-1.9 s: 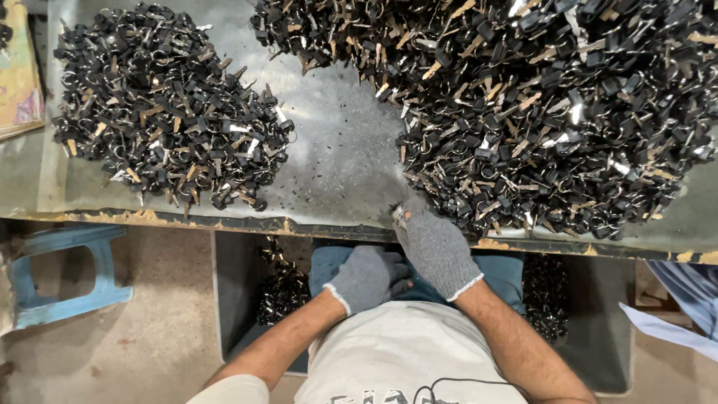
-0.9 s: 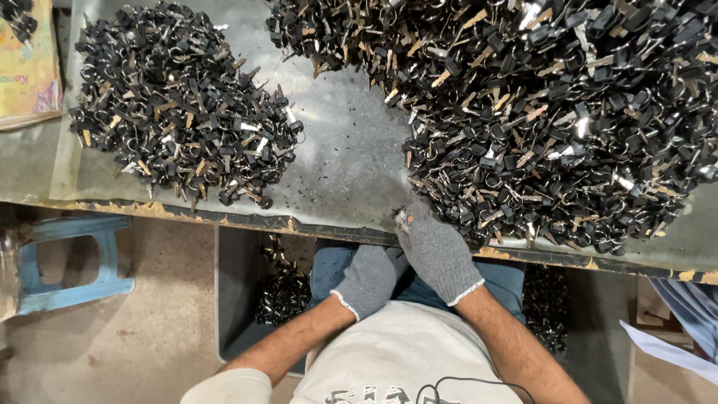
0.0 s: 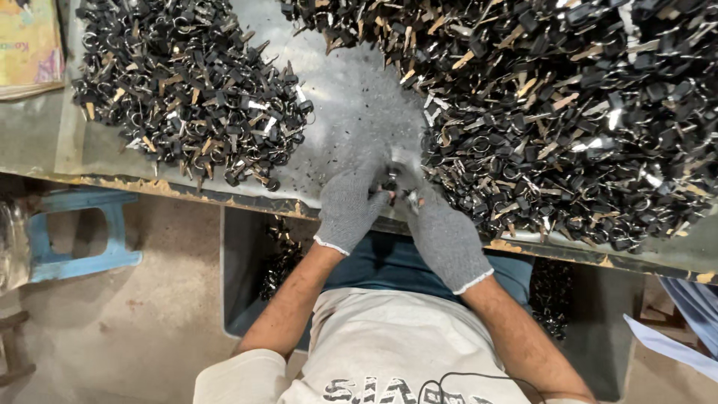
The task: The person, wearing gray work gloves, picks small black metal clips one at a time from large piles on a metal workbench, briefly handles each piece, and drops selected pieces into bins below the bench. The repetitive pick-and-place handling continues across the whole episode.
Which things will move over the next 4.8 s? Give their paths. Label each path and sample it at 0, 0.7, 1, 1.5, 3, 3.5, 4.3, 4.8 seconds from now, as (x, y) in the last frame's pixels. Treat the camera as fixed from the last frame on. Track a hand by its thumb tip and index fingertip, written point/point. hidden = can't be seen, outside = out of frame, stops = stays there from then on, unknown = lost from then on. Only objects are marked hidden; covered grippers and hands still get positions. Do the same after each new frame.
black-headed keys on a ring: (392, 183) (398, 187) (400, 190) (399, 184) (406, 194) (401, 189) hidden hidden
left hand: (390, 196)/(381, 169) (388, 199)/(390, 183) (391, 203)/(387, 193) (389, 195)/(390, 185) (390, 204)/(384, 201) (393, 204)/(385, 203) (391, 198)/(391, 180) (386, 202)/(388, 189)
right hand: (409, 212)/(423, 187) (410, 208)/(417, 200) (410, 215)/(415, 203) (404, 201)/(415, 192) (412, 217)/(422, 195) (412, 208)/(418, 197) (413, 216)/(426, 208) (405, 207)/(413, 196)

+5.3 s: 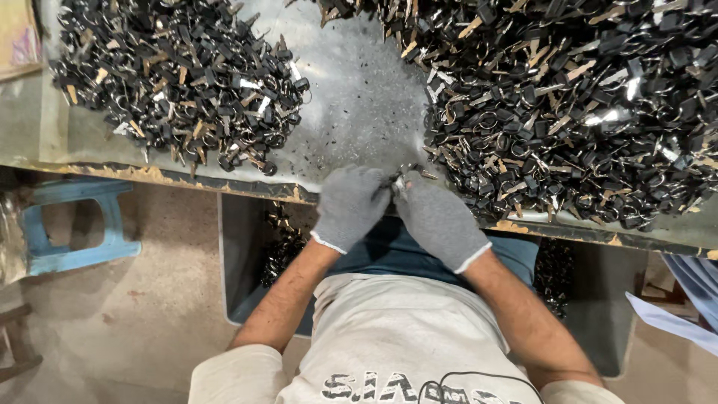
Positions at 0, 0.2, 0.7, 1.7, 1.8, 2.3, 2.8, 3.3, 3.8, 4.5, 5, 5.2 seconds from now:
small metal trimming blade: (399, 183) (416, 225) (504, 197) (433, 200) (424, 191) (424, 188) (417, 181) (421, 187) (424, 194) (424, 191) stops
left hand: (386, 181)/(378, 180) (306, 136)/(293, 135) (425, 201)/(413, 188) (395, 193)/(388, 164) (398, 193)/(401, 178) (398, 190)/(398, 173) (394, 186)/(399, 173) (401, 187)/(408, 172) (398, 189)/(400, 176) (397, 192)/(412, 171) (399, 199)/(396, 194) (401, 200)/(396, 195)
right hand: (398, 198)/(408, 190) (410, 237)/(423, 224) (481, 202)/(485, 193) (429, 205)/(439, 196) (422, 204)/(435, 196) (419, 199)/(436, 189) (418, 197)/(430, 187) (427, 194)/(434, 193) (430, 200)/(439, 191) (418, 197)/(430, 193) (428, 205)/(434, 196) (417, 202)/(429, 196)

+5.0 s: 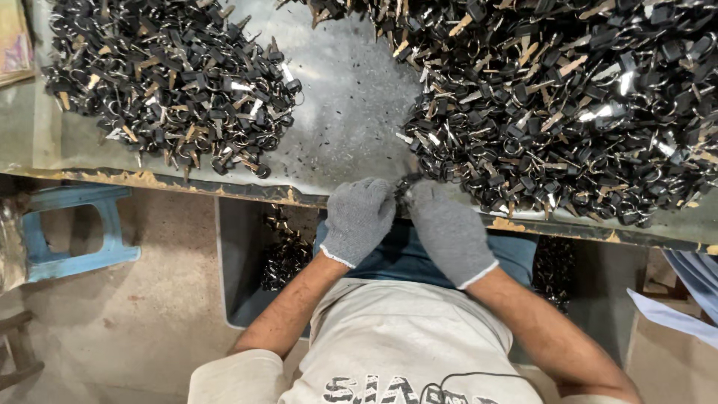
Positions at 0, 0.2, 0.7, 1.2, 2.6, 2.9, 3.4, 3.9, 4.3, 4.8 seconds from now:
small metal trimming blade: (415, 189) (414, 188) (401, 209) hidden (421, 195) (426, 191) hidden hidden hidden (406, 197)
black-headed keys on a ring: hidden hidden (384, 185) (401, 176) (408, 177) hidden hidden hidden hidden hidden
black-headed keys on a ring: hidden hidden hidden hidden hidden (409, 177) (401, 173) (401, 169) (402, 171) (377, 166)
left hand: (391, 199)/(387, 194) (392, 200)/(388, 195) (369, 190)/(381, 166) (385, 191)/(389, 176) (391, 199)/(397, 174) (399, 175)/(404, 159) (386, 183)/(395, 166) (386, 185)/(389, 159) (387, 190)/(384, 175) (367, 172)/(359, 168)
right hand: (420, 205)/(425, 196) (409, 202)/(421, 196) (401, 217)/(413, 206) (416, 196)/(425, 195) (412, 205)/(423, 191) (420, 207)/(434, 206) (419, 190)/(427, 186) (410, 188)/(421, 185) (409, 189)/(414, 186) (405, 213)/(415, 204)

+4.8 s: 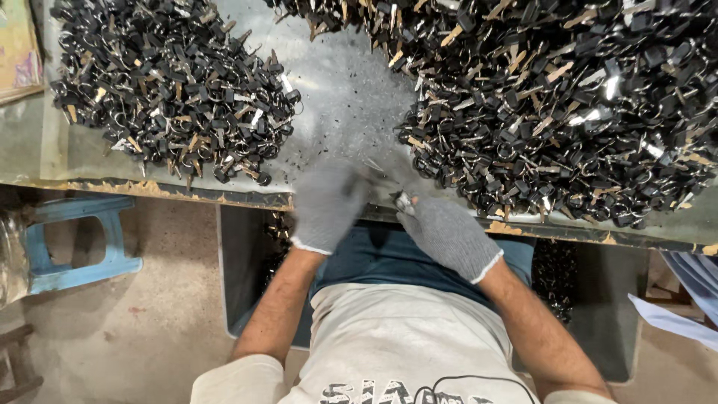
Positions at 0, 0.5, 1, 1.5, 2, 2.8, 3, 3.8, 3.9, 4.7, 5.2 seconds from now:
small metal trimming blade: (403, 202) (417, 214) (410, 210) (418, 194) (405, 192) (413, 198) (417, 197) (416, 168) (407, 183) hidden hidden
black-headed keys on a ring: hidden (426, 186) (412, 190) (406, 187) (390, 182) hidden hidden hidden hidden hidden hidden
black-headed keys on a ring: hidden hidden hidden hidden hidden hidden (394, 181) (396, 173) (396, 170) (401, 176) (404, 169)
left hand: (364, 178)/(357, 174) (415, 190)/(421, 175) (406, 194)/(414, 175) (394, 197)/(391, 178) (377, 190)/(375, 175) (405, 170)/(399, 154) (390, 192)/(393, 158) (388, 188)/(374, 153) (387, 187)/(383, 176) (388, 191)/(391, 179) (383, 193)/(395, 175)
right hand: (402, 218)/(412, 209) (418, 230)/(431, 205) (412, 227)/(425, 195) (411, 210)/(425, 194) (401, 208)/(413, 199) (414, 214)/(423, 186) (411, 213)/(422, 198) (408, 182)/(421, 181) (406, 194)/(417, 178) (415, 192)/(423, 185) (408, 204)/(417, 193)

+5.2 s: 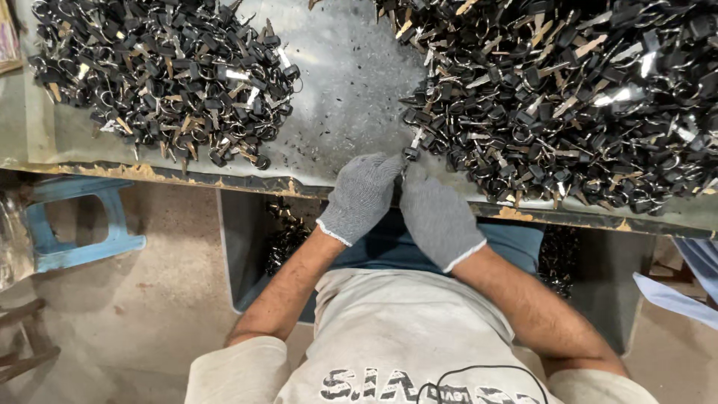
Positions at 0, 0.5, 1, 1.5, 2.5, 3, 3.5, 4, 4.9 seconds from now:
small metal trimming blade: hidden (424, 182) (422, 177) (419, 172) (416, 170) (419, 167) (422, 163) hidden hidden
left hand: (388, 178)/(400, 159) (391, 182)/(388, 173) (392, 184)/(404, 167) (377, 166)/(382, 148) (394, 176)/(396, 157) (393, 172)/(398, 157) (395, 171)/(395, 150) (394, 171)/(398, 157) (389, 177)/(403, 155)
right hand: (414, 190)/(424, 179) (426, 201)/(431, 157) (415, 190)/(425, 177) (418, 189)/(426, 166) (411, 187)/(423, 170) (424, 178)/(429, 172) (416, 176)/(426, 166) (420, 173)/(431, 164) (415, 190)/(422, 180)

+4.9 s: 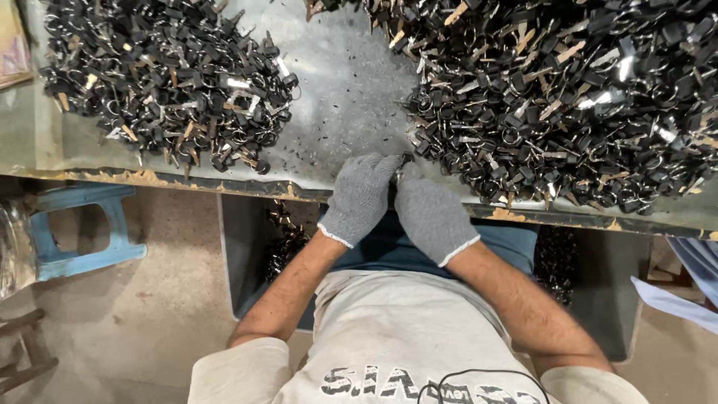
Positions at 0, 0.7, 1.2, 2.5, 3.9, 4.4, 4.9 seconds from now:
small metal trimming blade: hidden (414, 185) (404, 177) (416, 180) hidden (411, 171) (426, 169)
left hand: (384, 180)/(397, 158) (384, 179)/(385, 166) (379, 180)/(385, 158) (336, 128)/(339, 124) (391, 188)/(388, 178) (402, 199)/(391, 189) (395, 176)/(400, 149)
right hand: (410, 192)/(417, 183) (416, 194)/(422, 170) (402, 190)/(408, 177) (416, 194)/(429, 167) (418, 193)/(427, 179) (410, 185)/(418, 170) (419, 187)/(433, 171)

